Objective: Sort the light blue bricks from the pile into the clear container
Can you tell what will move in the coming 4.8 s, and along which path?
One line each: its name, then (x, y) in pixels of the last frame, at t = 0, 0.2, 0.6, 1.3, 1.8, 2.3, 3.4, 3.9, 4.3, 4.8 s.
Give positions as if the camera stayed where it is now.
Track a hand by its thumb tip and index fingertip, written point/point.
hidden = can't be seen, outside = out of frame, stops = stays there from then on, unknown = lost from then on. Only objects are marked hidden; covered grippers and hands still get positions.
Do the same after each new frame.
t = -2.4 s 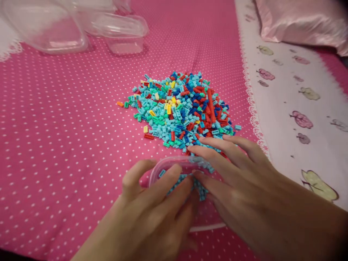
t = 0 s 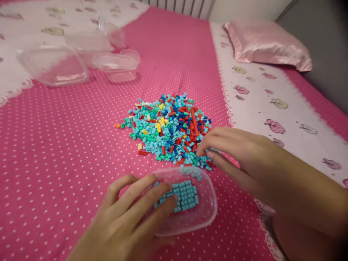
clear plastic container with light blue bricks: (178, 200) (173, 200) (163, 203) (161, 213) (179, 208) (176, 211) (175, 212) (178, 218) (175, 215) (172, 212)
left hand: (161, 214)/(175, 202) (150, 209)/(164, 206) (148, 221)/(153, 216) outside/(140, 202) (175, 219)/(162, 195) (182, 224)/(165, 200) (171, 217)/(166, 201) (167, 228)/(159, 208) unknown
right hand: (209, 152)/(199, 159) (204, 151)/(198, 155) (184, 171)/(184, 173) (178, 170)/(181, 176) (184, 197)/(178, 208) (168, 191)/(172, 204) (173, 189)/(173, 202) (191, 167)/(183, 168) (185, 168)/(185, 173) (190, 172)/(181, 176)

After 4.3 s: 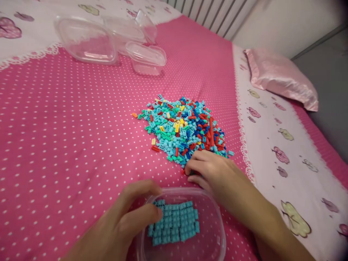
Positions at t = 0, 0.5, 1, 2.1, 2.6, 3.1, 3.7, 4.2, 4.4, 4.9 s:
clear plastic container with light blue bricks: (186, 221) (184, 217) (182, 215) (179, 218) (183, 217) (166, 214) (186, 206) (186, 209) stops
right hand: (193, 173)/(192, 179) (209, 178)/(199, 180) (186, 190)/(179, 193) (184, 193)/(176, 196) (211, 168)/(205, 167) (200, 180)/(195, 185) (208, 184)/(200, 182) (195, 189)/(185, 196) (196, 190)/(185, 193) (191, 189)/(183, 194)

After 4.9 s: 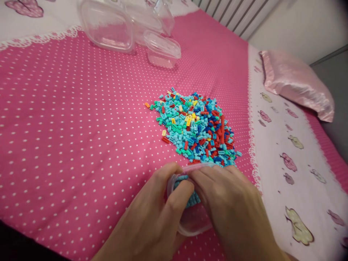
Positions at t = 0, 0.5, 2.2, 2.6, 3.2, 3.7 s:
clear plastic container with light blue bricks: (195, 200) (194, 200) (197, 195) (197, 194) (201, 196) (192, 182)
left hand: (186, 204)/(193, 183) (175, 202)/(189, 178) (187, 213)/(192, 192) (191, 212)/(191, 206) (199, 213)/(196, 207) (183, 192)/(185, 197)
right hand: (199, 181)/(190, 185) (207, 179)/(195, 184) (202, 190)/(203, 202) (205, 190)/(201, 198) (233, 180)/(207, 187) (251, 128)/(238, 125)

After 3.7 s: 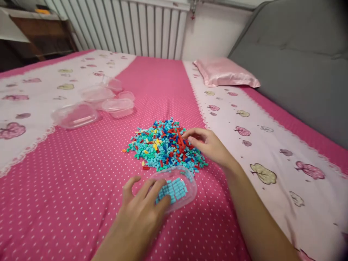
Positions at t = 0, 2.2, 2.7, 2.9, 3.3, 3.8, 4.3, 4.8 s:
clear plastic container with light blue bricks: (171, 191) (167, 201) (167, 202) (164, 200) stops
left hand: (166, 200)/(170, 203) (154, 185)/(161, 184) unknown
right hand: (189, 139)/(183, 140) (180, 181)/(173, 184) (177, 181)/(172, 186) (169, 179)/(166, 183) (169, 178)/(164, 186) (169, 176)/(169, 186) (168, 179)/(167, 188) (167, 179)/(168, 189)

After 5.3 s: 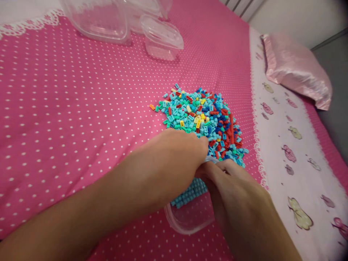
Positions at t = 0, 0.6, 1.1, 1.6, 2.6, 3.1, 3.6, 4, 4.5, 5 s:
clear plastic container with light blue bricks: (194, 195) (194, 195) (193, 195) (193, 196) (194, 196) (194, 200) (197, 198) (198, 195) (194, 194) (215, 194)
left hand: (184, 160)/(187, 166) (187, 160)/(189, 166) (186, 160)/(188, 165) (186, 161)/(189, 165) (187, 159)/(188, 164) (183, 167)/(189, 172) (195, 165)/(197, 169) (201, 161)/(199, 170) (187, 159)/(191, 165) (213, 164)/(204, 174)
right hand: (208, 174)/(199, 184) (208, 180)/(201, 184) (207, 179)/(200, 182) (206, 178)/(198, 180) (211, 178)/(199, 178) (210, 186)/(197, 186) (209, 180)/(198, 187) (223, 180)/(209, 188) (216, 172)/(208, 184) (237, 158)/(229, 157)

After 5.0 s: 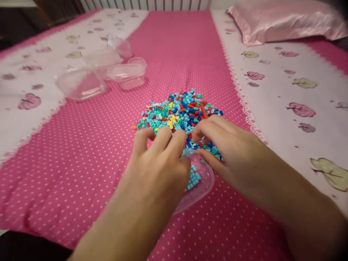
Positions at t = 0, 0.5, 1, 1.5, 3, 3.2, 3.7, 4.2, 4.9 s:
clear plastic container with light blue bricks: (188, 181) (183, 181) (182, 184) (182, 181) (184, 175) stops
left hand: (181, 157)/(178, 168) (171, 165)/(175, 173) (168, 165)/(173, 172) (171, 167)/(173, 172) (170, 160)/(170, 171) (169, 160)/(170, 172) (169, 159)/(170, 172) (167, 160)/(170, 171) (166, 160)/(170, 171)
right hand: (203, 145)/(195, 146) (201, 164)/(194, 169) (196, 169)/(190, 175) (198, 163)/(188, 168) (192, 161)/(185, 166) (191, 160)/(185, 166) (193, 160)/(187, 167) (189, 156)/(182, 162) (187, 156)/(180, 160)

